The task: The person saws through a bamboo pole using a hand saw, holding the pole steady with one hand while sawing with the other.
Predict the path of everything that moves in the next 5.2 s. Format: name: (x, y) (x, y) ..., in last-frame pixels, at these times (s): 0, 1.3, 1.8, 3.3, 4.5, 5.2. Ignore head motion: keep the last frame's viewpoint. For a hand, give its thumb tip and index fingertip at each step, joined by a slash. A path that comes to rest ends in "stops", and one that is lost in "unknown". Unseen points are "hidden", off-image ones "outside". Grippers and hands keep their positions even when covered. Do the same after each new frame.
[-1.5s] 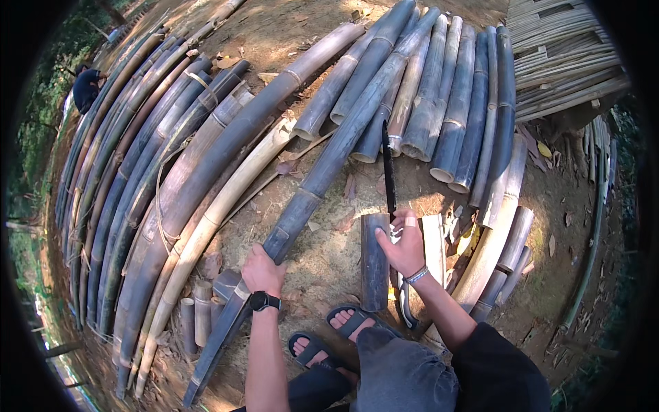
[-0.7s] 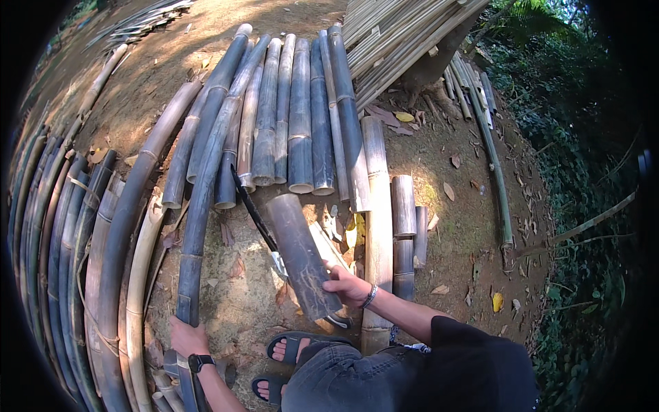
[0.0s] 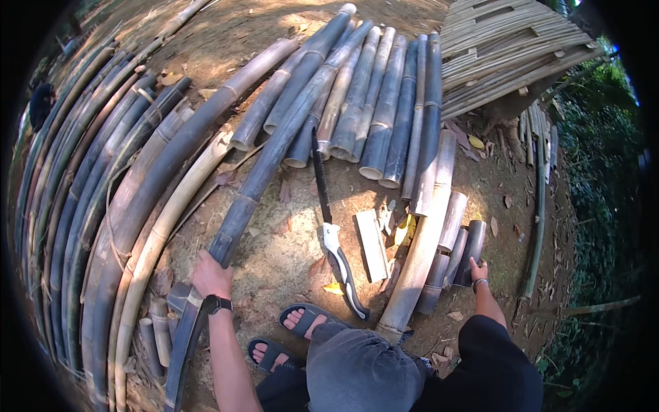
hand saw with white and black handle: (327, 221) (272, 245) (272, 257) (253, 239) (302, 265) (268, 238)
long dark bamboo pole: (245, 202) (241, 217) stops
dark split bamboo strip: (189, 315) (188, 333) stops
right hand: (470, 258)/(483, 256) (291, 266)/(289, 254) (286, 279)/(288, 265) (270, 265)/(279, 259) (316, 291)/(319, 283) (280, 263)/(292, 261)

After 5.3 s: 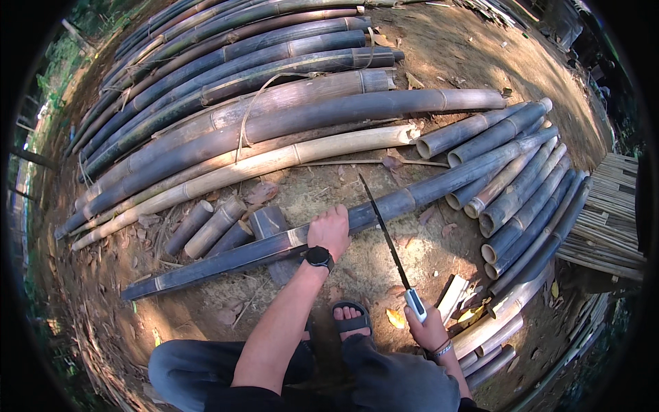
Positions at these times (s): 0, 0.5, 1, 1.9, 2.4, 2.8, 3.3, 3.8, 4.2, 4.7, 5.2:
hand saw with white and black handle: (405, 281) (407, 290) (407, 293) (401, 276) (404, 286) (395, 264) (402, 285) (408, 296) (397, 272) (406, 292) (406, 294)
right hand: (406, 310)/(409, 307) (408, 320)/(410, 315) (406, 322)/(409, 319) (400, 306)/(404, 304) (403, 312)/(406, 307) (396, 292)/(401, 294) (401, 314)/(403, 309) (407, 323)/(409, 322) (397, 300)/(401, 300) (403, 317)/(405, 318) (402, 320)/(407, 323)

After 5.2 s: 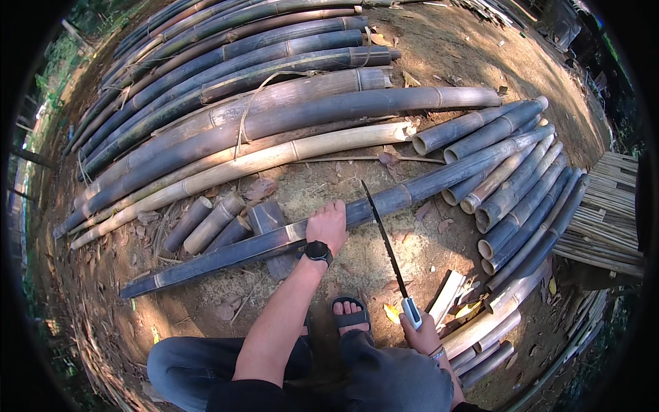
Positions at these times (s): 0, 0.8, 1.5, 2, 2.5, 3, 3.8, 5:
hand saw with white and black handle: (403, 288) (398, 276) (387, 233) (383, 225) (391, 252) (399, 281) (392, 253) (380, 229)
right hand: (400, 314)/(404, 317) (398, 306)/(402, 310) (384, 259)/(390, 267) (382, 248)/(389, 257) (390, 282)/(398, 290) (399, 310)/(402, 314) (391, 283)/(398, 289) (381, 262)/(389, 271)

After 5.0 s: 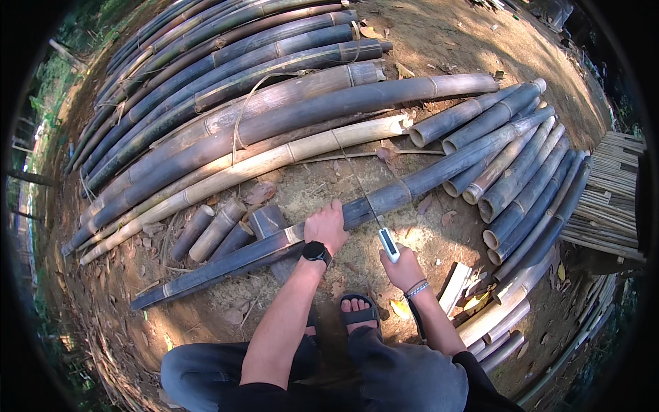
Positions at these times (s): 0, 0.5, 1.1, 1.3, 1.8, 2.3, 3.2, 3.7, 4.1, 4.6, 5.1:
hand saw with white and black handle: (380, 226) (389, 279) (379, 267) (376, 257) (393, 295) (392, 296) (381, 269) (377, 241) (379, 243) (373, 230) (381, 247)
long dark bamboo pole: (386, 200) (377, 199) (377, 200) (375, 198) (372, 196) (376, 198) (377, 197) (385, 200) (384, 201) (382, 198) (377, 199)
left hand: (342, 232)/(334, 212) (338, 234)/(326, 213) (338, 232)/(326, 211) (335, 234)/(323, 213) (332, 234)/(321, 213) (336, 234)/(323, 213) (336, 234)/(326, 214) stops
right hand: (383, 259)/(392, 267) (393, 301)/(398, 302) (388, 296)/(393, 296) (386, 287)/(390, 285) (397, 317)/(401, 314) (394, 314)/(399, 313) (387, 299)/(392, 296) (385, 277)/(389, 278) (388, 279)/(391, 281) (382, 269)/(387, 272) (389, 278)/(394, 280)

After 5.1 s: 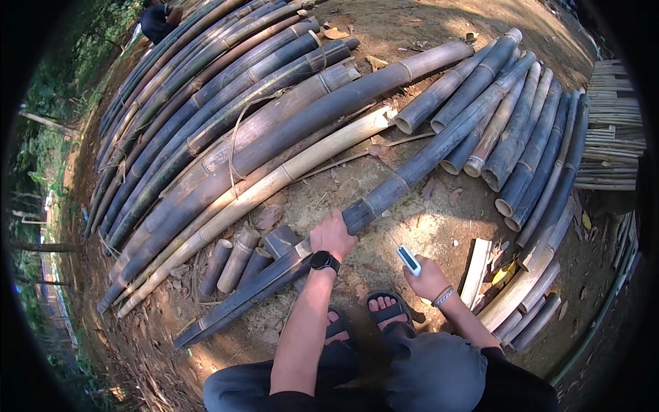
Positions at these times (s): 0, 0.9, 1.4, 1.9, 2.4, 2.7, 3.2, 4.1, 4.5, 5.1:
hand saw with white and black handle: (395, 242) (408, 244) (431, 265) (435, 241) (429, 236) (462, 236) (449, 239) (435, 243) (398, 238) (409, 248)
dark split bamboo strip: (274, 270) (276, 267) (276, 263) (274, 258) (272, 233) stops
left hand: (353, 237)/(339, 220) (356, 234)/(342, 218) (358, 232)/(342, 216) (340, 211)/(321, 210) (358, 247)/(324, 208) (355, 249)/(326, 212) (354, 247)/(328, 212) (358, 244)/(330, 210) (360, 234)/(341, 216) (361, 233)/(346, 222)
right hand: (409, 271)/(415, 272) (415, 272)/(422, 275) (434, 294)/(443, 297) (432, 275)/(443, 277) (427, 263)/(439, 262) (452, 274)/(460, 262) (449, 273)/(458, 260) (437, 281)/(447, 268) (413, 275)/(424, 261) (418, 283)/(431, 270)

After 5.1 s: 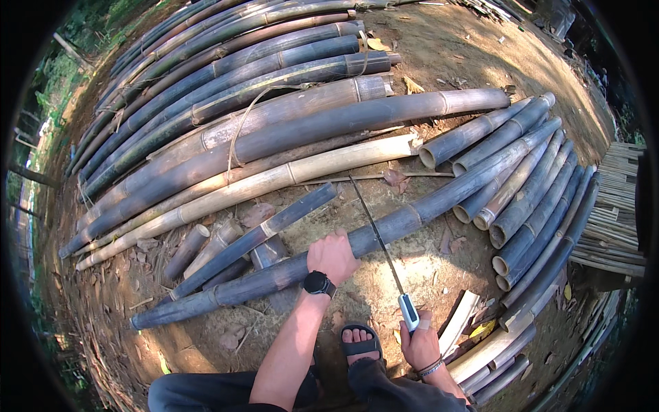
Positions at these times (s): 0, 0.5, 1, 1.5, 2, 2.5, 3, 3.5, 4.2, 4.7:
hand saw with white and black handle: (399, 286) (402, 286) (391, 258) (404, 290) (412, 303) (396, 274) (385, 250) (404, 291) (388, 250) (409, 293)
right hand: (401, 325)/(417, 314) (404, 326)/(421, 314) (401, 304)/(417, 294) (406, 323)/(423, 313) (408, 333)/(423, 325) (400, 313)/(417, 305) (395, 302)/(412, 293) (404, 323)/(420, 315) (396, 297)/(412, 289) (405, 322)/(421, 312)

